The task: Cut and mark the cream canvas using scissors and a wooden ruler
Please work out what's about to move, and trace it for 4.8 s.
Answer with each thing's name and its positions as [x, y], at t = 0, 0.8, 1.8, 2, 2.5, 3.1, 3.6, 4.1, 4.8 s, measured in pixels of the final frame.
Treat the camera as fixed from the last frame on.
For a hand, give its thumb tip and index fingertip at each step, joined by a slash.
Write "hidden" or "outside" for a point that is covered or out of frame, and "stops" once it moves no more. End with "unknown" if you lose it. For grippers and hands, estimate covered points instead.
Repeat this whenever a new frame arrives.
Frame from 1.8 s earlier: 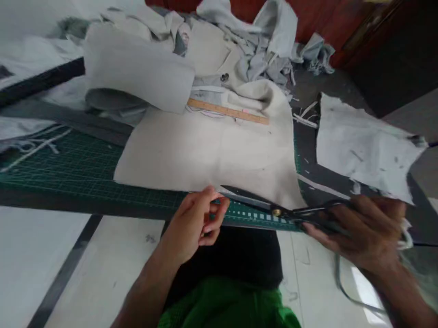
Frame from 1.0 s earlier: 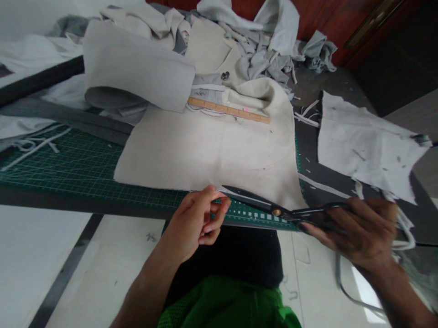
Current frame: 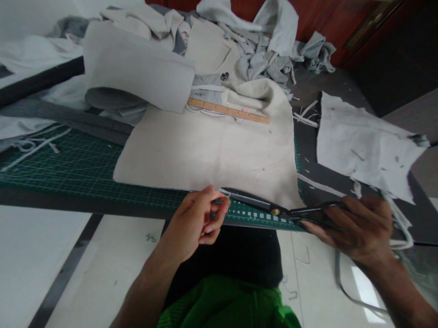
black tailor's scissors: [284, 213] [284, 213] [285, 210] [285, 209] [284, 211] [286, 215] [282, 219] [289, 195] [258, 154]
left hand: [224, 187]/[223, 210] [224, 188]/[223, 211] [224, 189]/[224, 211] [227, 190]/[226, 211] [234, 193]/[236, 221] [229, 224]/[239, 230] [202, 205]/[206, 190] [215, 205]/[218, 204] [208, 197]/[212, 201]
right hand: [300, 215]/[323, 222] [298, 215]/[324, 221] [301, 212]/[326, 214] [301, 211]/[326, 214] [306, 212]/[328, 216] [311, 216]/[329, 220] [304, 219]/[320, 217] [311, 202]/[319, 206] [277, 150]/[281, 147]

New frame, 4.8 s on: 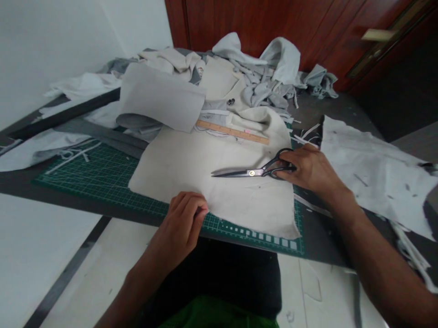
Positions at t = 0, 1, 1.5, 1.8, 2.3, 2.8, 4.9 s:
black tailor's scissors: [257, 172] [255, 175] [255, 175] [256, 175] [257, 174] [258, 170] [307, 125]
left hand: [204, 210]/[207, 214] [195, 203]/[199, 208] [207, 209]/[207, 212] [198, 208]/[199, 213] [182, 218]/[180, 229] [177, 237]/[178, 245] [167, 146]/[162, 124]
right hand: [276, 170]/[280, 167] [278, 175]/[282, 172] [278, 175]/[280, 172] [278, 175]/[280, 172] [279, 175]/[281, 172] [277, 175]/[281, 172] [299, 144]/[305, 148]

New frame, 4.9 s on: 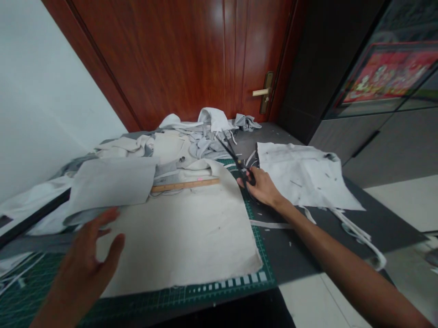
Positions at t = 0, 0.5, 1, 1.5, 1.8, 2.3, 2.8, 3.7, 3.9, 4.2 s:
black tailor's scissors: [239, 164] [252, 165] [262, 171] [264, 168] [268, 163] [250, 175] [258, 167] [247, 176] [246, 176] [244, 173]
left hand: [121, 233]/[115, 214] [217, 192]/[227, 184] [220, 193]/[225, 197] stops
right hand: [240, 179]/[247, 180] [257, 173]/[263, 165] [267, 175]/[273, 170] [266, 173]/[276, 173] [265, 172]/[275, 172] [255, 181]/[275, 185] [259, 176]/[271, 175] [250, 185]/[269, 188] [248, 185]/[270, 188] [247, 182]/[267, 186]

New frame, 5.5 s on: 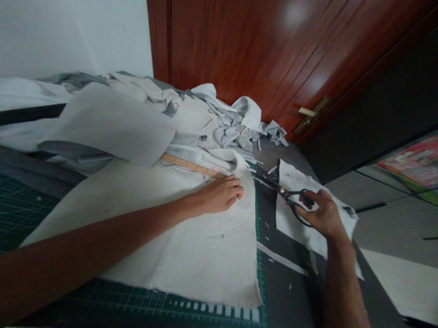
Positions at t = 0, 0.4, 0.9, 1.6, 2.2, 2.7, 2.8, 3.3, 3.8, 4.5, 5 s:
black tailor's scissors: [284, 192] [294, 178] [304, 178] [292, 198] [284, 200] [288, 198] [288, 198] [282, 202] [291, 196] [284, 197] [286, 197]
right hand: [294, 203]/[299, 202] [288, 191]/[294, 201] [292, 189]/[290, 205] [301, 209]/[300, 206] [296, 211]/[305, 218] [295, 210]/[304, 217] [296, 210]/[305, 216] [290, 211]/[299, 218] [298, 209]/[302, 213] stops

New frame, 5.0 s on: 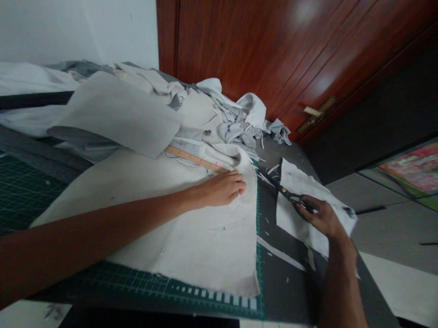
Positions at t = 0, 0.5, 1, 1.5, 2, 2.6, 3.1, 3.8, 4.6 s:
black tailor's scissors: [287, 194] [285, 195] [266, 189] [260, 185] [258, 183] [271, 188] [285, 183] [283, 192] [296, 191]
left hand: [237, 190]/[240, 197] [237, 190]/[240, 196] [239, 189]/[242, 196] [237, 188]/[239, 194] [237, 187]/[238, 192] [243, 187]/[238, 193] [234, 186]/[245, 185] [235, 185]/[239, 185] [235, 185]/[238, 185]
right hand: [296, 205]/[302, 210] [294, 205]/[301, 213] [276, 201]/[286, 210] [268, 198]/[278, 209] [265, 194]/[274, 205] [280, 196]/[286, 201] [291, 193]/[299, 202] [294, 200]/[299, 204] [302, 198]/[313, 209]

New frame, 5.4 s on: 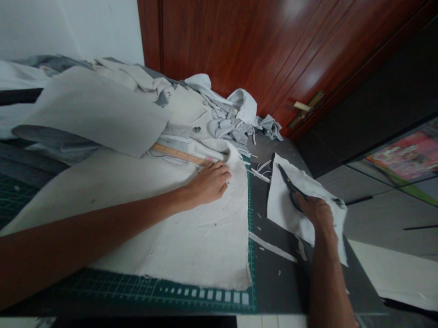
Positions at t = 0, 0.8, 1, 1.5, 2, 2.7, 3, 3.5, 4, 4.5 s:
left hand: [225, 182]/[228, 183] [223, 182]/[229, 182] [223, 182]/[229, 182] [222, 177]/[236, 172] [222, 178]/[233, 174] [223, 179]/[234, 176] stops
right hand: [295, 192]/[302, 205] [299, 197]/[299, 204] [307, 186]/[298, 183] [245, 161]/[247, 158] [265, 161]/[256, 170] [250, 166]/[245, 177] [250, 165]/[243, 172] [243, 168]/[243, 169] [248, 165]/[245, 169] [250, 164]/[246, 170]

